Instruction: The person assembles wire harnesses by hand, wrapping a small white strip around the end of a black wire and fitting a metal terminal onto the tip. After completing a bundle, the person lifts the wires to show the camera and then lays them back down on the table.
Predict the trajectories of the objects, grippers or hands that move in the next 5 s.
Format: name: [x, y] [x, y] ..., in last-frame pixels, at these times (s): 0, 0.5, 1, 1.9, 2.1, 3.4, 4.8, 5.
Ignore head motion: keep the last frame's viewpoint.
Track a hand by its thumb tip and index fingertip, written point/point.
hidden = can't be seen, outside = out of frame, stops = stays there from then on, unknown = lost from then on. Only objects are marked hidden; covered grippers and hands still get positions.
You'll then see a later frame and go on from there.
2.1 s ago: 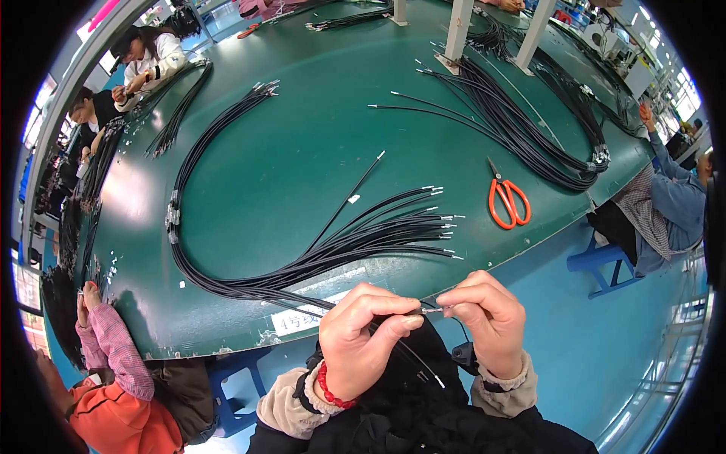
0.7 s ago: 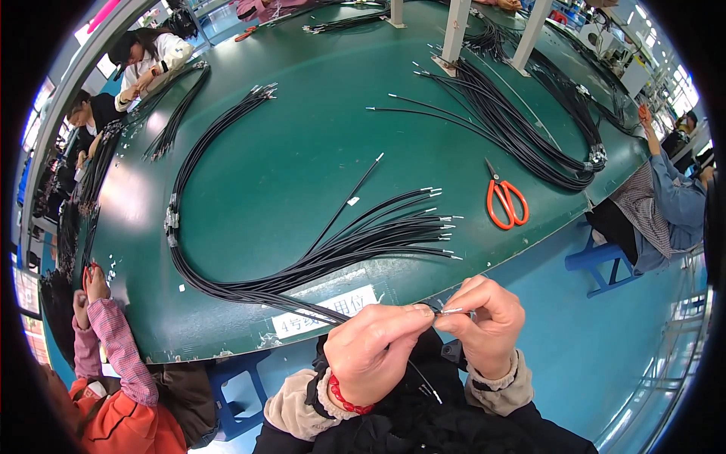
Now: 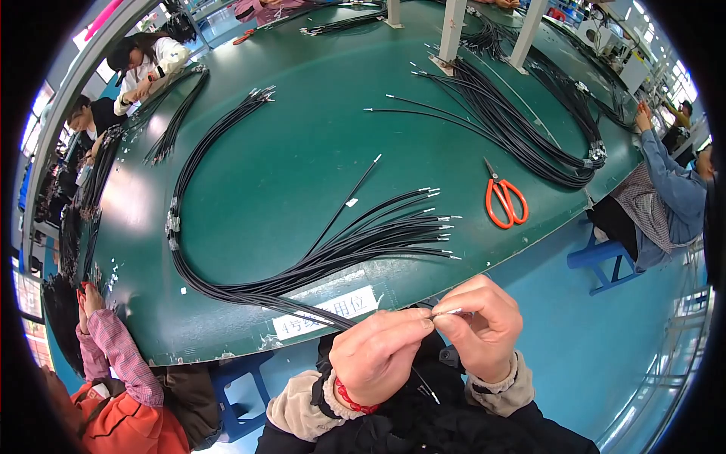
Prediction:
black wire with metal tip: [432, 317] [456, 318] [454, 323] [463, 324] [458, 322] [440, 322] [455, 331] [456, 327]
small white strip: [450, 311] [469, 316] [466, 324] [478, 325] [472, 322] [451, 315] [465, 326] [499, 317]
left hand: [421, 323]/[421, 322] [438, 323]/[445, 319] [443, 321]/[452, 310] [457, 327]/[456, 318] [452, 324]/[450, 315] [436, 329]/[433, 316] [445, 336]/[450, 328] [454, 335]/[450, 326]
right hand: [429, 320]/[441, 305] [450, 322]/[462, 310] [446, 325]/[459, 312] [462, 330]/[477, 319] [456, 327]/[474, 316] [441, 321]/[452, 304] [453, 333]/[456, 318] [466, 329]/[467, 308]

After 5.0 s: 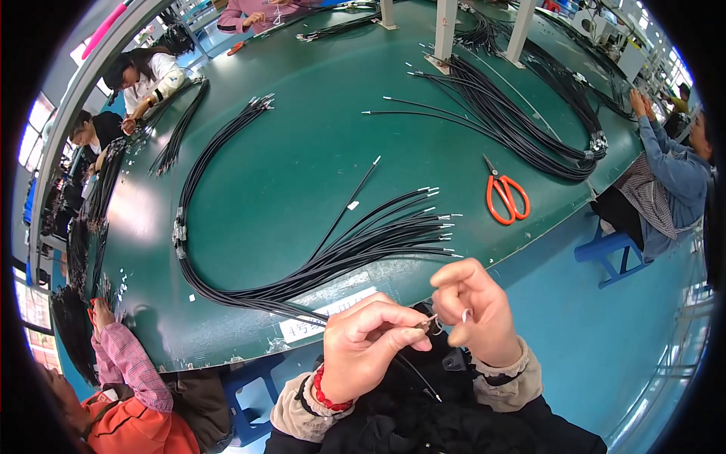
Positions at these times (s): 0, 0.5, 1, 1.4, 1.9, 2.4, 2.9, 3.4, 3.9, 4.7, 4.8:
black wire with metal tip: [424, 325] [439, 321] [561, 287] hidden hidden hidden hidden hidden hidden hidden hidden
black wire with metal tip: hidden hidden hidden [487, 374] [380, 367] [383, 350] [406, 329] [417, 320] [424, 325] [413, 344] [414, 343]
small white strip: [464, 316] [502, 367] [594, 375] [538, 383] [424, 394] [403, 389] [436, 370] [445, 340] [445, 344] [433, 344] [434, 343]
left hand: [422, 333]/[418, 323] [444, 332]/[447, 305] [550, 291]/[555, 282] [475, 380]/[479, 374] [385, 368]/[380, 365] [376, 348]/[367, 347] [401, 334]/[395, 329] [410, 327]/[403, 321] [414, 331]/[412, 323] [405, 344]/[398, 344] [406, 344]/[400, 344]
right hand: [430, 327]/[432, 306] [472, 382]/[478, 370] [560, 407]/[563, 386] [491, 376]/[495, 362] [382, 375]/[378, 361] [367, 356]/[369, 326] [401, 342]/[401, 318] [410, 349]/[419, 304] [430, 352]/[448, 337] [406, 348]/[425, 339] [407, 347]/[427, 337]

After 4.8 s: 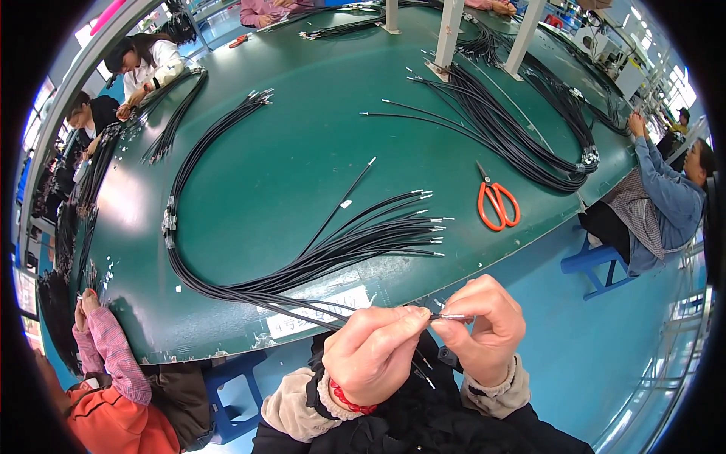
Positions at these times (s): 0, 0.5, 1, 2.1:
black wire with metal tip: [433, 317] [439, 320] [447, 319] [470, 320]
small white strip: [453, 317] [456, 319] [465, 319] [480, 319]
left hand: [423, 321]/[422, 316] [426, 321]/[426, 316] [432, 322]/[434, 317] [450, 324]/[454, 321]
right hand: [425, 322]/[447, 310] [426, 337]/[448, 325] [439, 325]/[455, 314] [462, 323]/[478, 311]

